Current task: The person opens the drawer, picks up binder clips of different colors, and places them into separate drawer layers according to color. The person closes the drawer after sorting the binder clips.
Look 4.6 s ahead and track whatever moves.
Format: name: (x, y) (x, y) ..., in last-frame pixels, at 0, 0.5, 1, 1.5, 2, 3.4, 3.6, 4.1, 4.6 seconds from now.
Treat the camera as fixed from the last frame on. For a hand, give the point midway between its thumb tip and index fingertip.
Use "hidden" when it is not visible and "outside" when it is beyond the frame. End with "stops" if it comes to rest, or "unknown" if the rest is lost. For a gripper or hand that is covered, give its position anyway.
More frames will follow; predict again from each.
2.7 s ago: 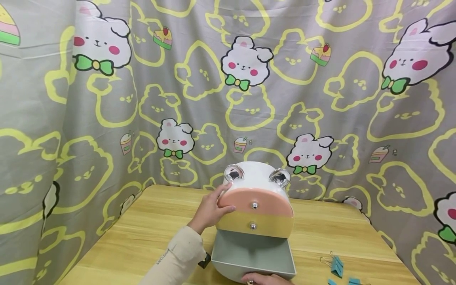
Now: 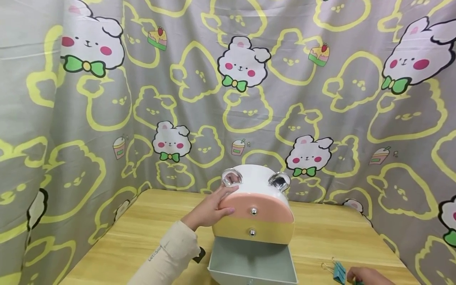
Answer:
large teal binder clip: hidden (359, 283) (351, 282) (344, 275) (337, 269) (326, 262) (324, 261) (319, 261) (313, 260)

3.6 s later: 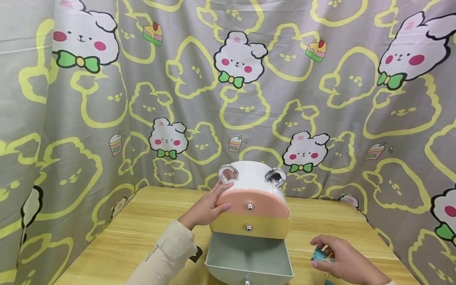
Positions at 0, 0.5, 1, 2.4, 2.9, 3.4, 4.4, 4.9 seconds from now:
large teal binder clip: (319, 256) (315, 256) (308, 254) (289, 251) (282, 251) (274, 249) (267, 252) (237, 259)
right hand: (313, 256) (308, 256) (301, 254) (282, 252) (275, 253) (267, 253) (262, 252) (272, 249)

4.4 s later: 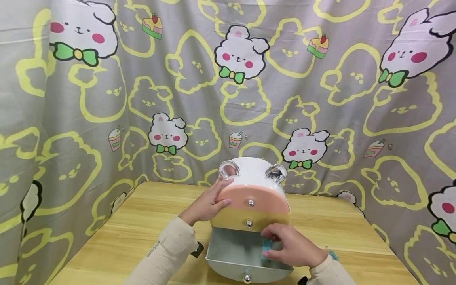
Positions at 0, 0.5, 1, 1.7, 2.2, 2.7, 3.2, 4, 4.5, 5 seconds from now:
large teal binder clip: (267, 248) (238, 255) stops
large teal binder clip: (333, 256) (333, 256) (333, 256) (333, 256) (333, 256) (332, 258) (333, 258) (330, 255) (327, 251) (325, 249)
right hand: (262, 248) (272, 245) (288, 242) (309, 244) (322, 254) (325, 263) (326, 263) (323, 258) (321, 253) (319, 251)

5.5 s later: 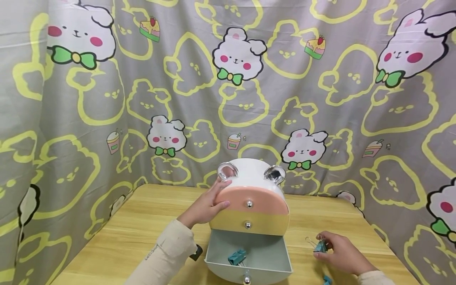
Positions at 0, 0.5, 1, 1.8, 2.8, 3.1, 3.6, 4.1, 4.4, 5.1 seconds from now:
large teal binder clip: (321, 248) (318, 247) (316, 246) (313, 243) (309, 242) (307, 243) (304, 244) (298, 244) (296, 245) (292, 246)
right hand: (316, 250) (314, 248) (312, 247) (309, 246) (305, 244) (303, 244) (299, 246) (294, 246) (292, 246) (288, 249)

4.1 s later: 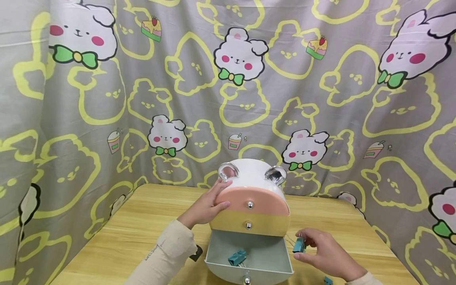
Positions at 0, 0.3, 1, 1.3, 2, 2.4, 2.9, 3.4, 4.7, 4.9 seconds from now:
large teal binder clip: (299, 245) (297, 246) (292, 247) (290, 248) (284, 249) (281, 250) (276, 253) (253, 263) stops
right hand: (295, 247) (292, 247) (288, 250) (286, 251) (280, 252) (276, 252) (272, 254) (279, 252) (307, 257) (311, 261)

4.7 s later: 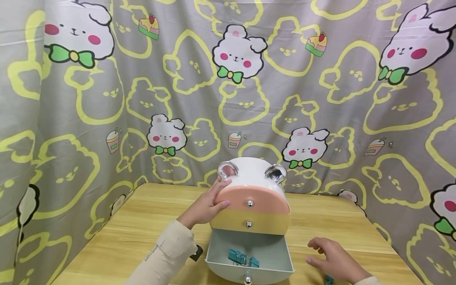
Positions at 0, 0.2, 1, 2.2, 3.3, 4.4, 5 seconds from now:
right hand: (308, 256) (311, 260) (322, 282) (319, 267) (306, 249) (297, 238) (292, 235)

